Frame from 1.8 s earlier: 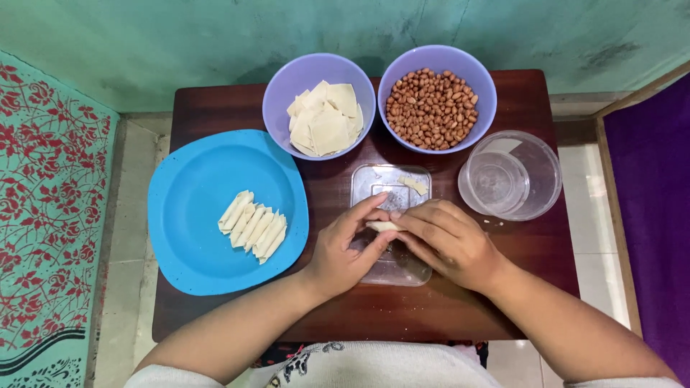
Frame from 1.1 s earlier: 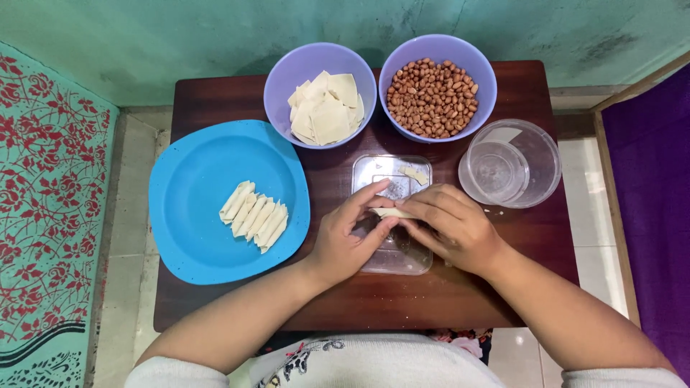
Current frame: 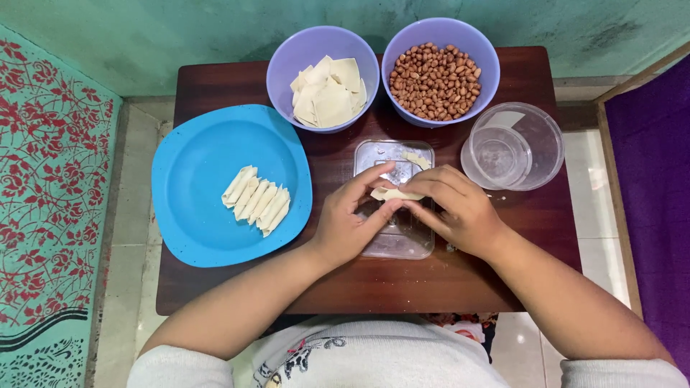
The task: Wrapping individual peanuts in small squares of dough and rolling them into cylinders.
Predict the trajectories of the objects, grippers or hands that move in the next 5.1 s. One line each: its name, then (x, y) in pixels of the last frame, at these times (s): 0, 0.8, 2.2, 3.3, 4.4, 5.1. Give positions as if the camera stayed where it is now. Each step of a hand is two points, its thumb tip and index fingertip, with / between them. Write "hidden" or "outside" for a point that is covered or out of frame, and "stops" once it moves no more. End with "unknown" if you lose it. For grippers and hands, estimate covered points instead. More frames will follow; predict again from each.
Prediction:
rolled dough cylinder: (396, 195) (397, 195) (195, 172) hidden hidden hidden
flat dough square: (333, 103) (333, 103) (333, 103) (333, 103) (328, 78) (322, 76)
left hand: (397, 204)/(390, 161) (397, 203)/(400, 188) (205, 179)/(200, 164) (245, 125)/(242, 110) (313, 80)/(314, 65) (302, 61)/(319, 51)
right hand: (406, 198)/(404, 187) (408, 195)/(402, 185) (215, 160)/(206, 159) (316, 74)/(304, 63) (348, 73)/(341, 70) (338, 66)/(336, 66)

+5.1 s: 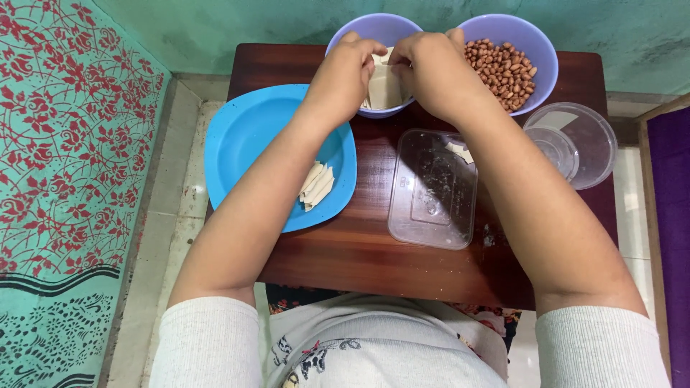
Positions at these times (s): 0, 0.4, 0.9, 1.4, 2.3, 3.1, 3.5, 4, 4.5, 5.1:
flat dough square: (384, 78) (390, 65) (433, 162) (425, 192) (417, 221) stops
left hand: (366, 63)/(383, 55) (379, 67)/(383, 63) (416, 170)/(421, 164) (409, 243)/(403, 192) (404, 224)/(418, 203) (414, 238)/(414, 209) (414, 236)/(414, 212) (411, 228)/(412, 209) (408, 228)/(409, 205) (409, 227)/(408, 204)
right hand: (400, 71)/(397, 70) (404, 75)/(402, 63) (448, 170)/(440, 162) (434, 197)/(440, 202) (435, 225)/(442, 216) (434, 231)/(439, 218) (435, 230)/(436, 216) (438, 228)/(436, 217) (432, 239)/(439, 222) (433, 233)/(438, 220)

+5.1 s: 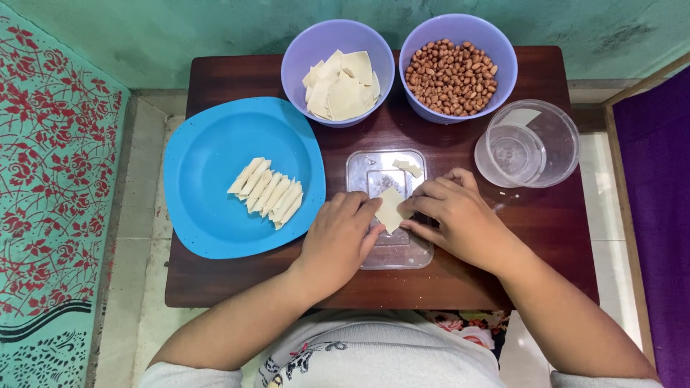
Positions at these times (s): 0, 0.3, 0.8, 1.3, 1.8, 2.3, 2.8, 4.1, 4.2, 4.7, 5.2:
right hand: (407, 226)/(411, 212) (408, 225)/(411, 211) (407, 224)/(410, 211) (407, 224)/(409, 210) (409, 219)/(409, 208) (412, 219)/(421, 204) (410, 218)/(412, 202) (407, 218)/(412, 210) (407, 217)/(411, 209) (398, 215)/(402, 200) (398, 229)/(406, 218)

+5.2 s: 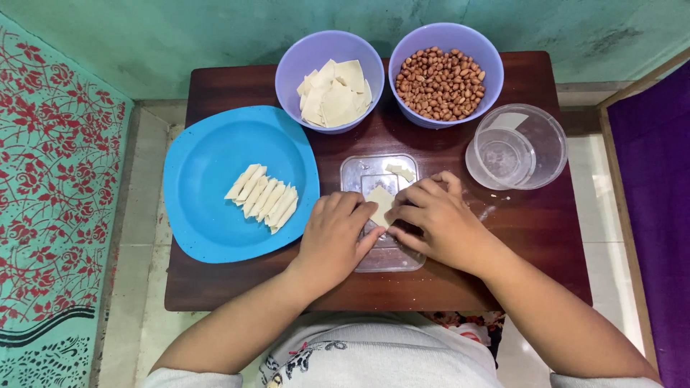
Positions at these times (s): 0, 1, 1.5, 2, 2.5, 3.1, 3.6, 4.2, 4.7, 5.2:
flat dough square: (381, 206) (381, 204) (395, 212) (391, 204) (392, 213) (389, 206) (385, 205) (382, 206) (394, 203) (395, 207)
left hand: (381, 228)/(374, 206) (377, 220)/(377, 208) (384, 220)/(387, 222) (377, 213)/(378, 205) (383, 215)/(386, 210) (366, 195)/(389, 203) (376, 213)/(375, 170) (373, 210)/(371, 186) (381, 214)/(382, 208) (382, 215)/(382, 209)
right hand: (393, 231)/(401, 220) (390, 216)/(391, 210) (410, 195)/(403, 209) (414, 190)/(404, 196) (401, 207)/(397, 201) (404, 206)/(399, 200) (403, 205)/(396, 163) (395, 229)/(391, 163) (400, 219)/(399, 200) (400, 214)/(397, 204)

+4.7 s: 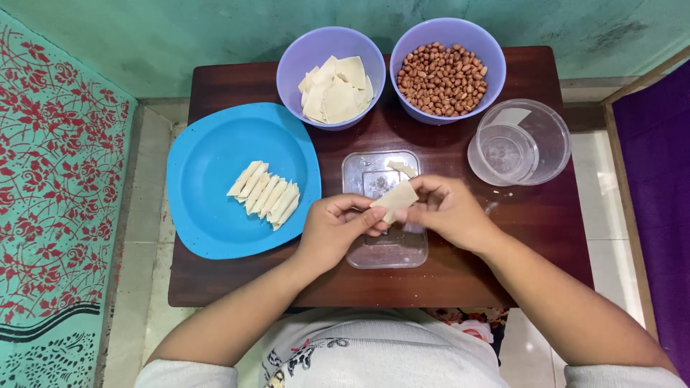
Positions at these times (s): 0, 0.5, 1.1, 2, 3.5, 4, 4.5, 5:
flat dough square: (395, 202) (395, 205) (389, 217) (384, 203) (397, 211) (396, 200) (391, 210) (400, 219)
left hand: (381, 212)/(382, 206) (382, 214)/(382, 207) (379, 213)/(378, 205) (380, 215)/(373, 190) (391, 232)/(383, 180) (376, 210)/(375, 175) (379, 211)/(373, 174) (391, 233)/(385, 184)
right hand: (400, 217)/(399, 198) (401, 212)/(397, 203) (401, 205)/(394, 208) (397, 220)/(394, 206) (404, 204)/(400, 195) (396, 222)/(394, 176) (403, 208)/(395, 202) (403, 205)/(400, 199)

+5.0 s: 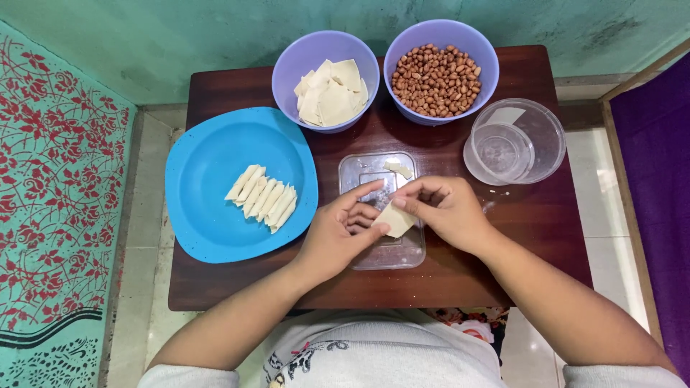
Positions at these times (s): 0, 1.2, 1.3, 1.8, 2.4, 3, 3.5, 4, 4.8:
flat dough square: (396, 218) (391, 199) (389, 200) (380, 213) (381, 196) (388, 204) (396, 211) (388, 198) (383, 198)
left hand: (388, 232)/(381, 183) (384, 217)/(371, 178) (375, 209)/(365, 174) (369, 203)/(362, 172) (360, 199)/(356, 166) (386, 225)/(370, 169) (381, 215)/(376, 173) (372, 205)/(361, 169) (368, 197)/(371, 172)
right hand: (399, 204)/(396, 198) (401, 195)/(392, 197) (405, 190)/(393, 193) (398, 214)/(393, 205) (403, 196)/(399, 188) (403, 200)/(398, 191) (402, 196)/(398, 194) (398, 212)/(393, 190) (398, 204)/(390, 176)

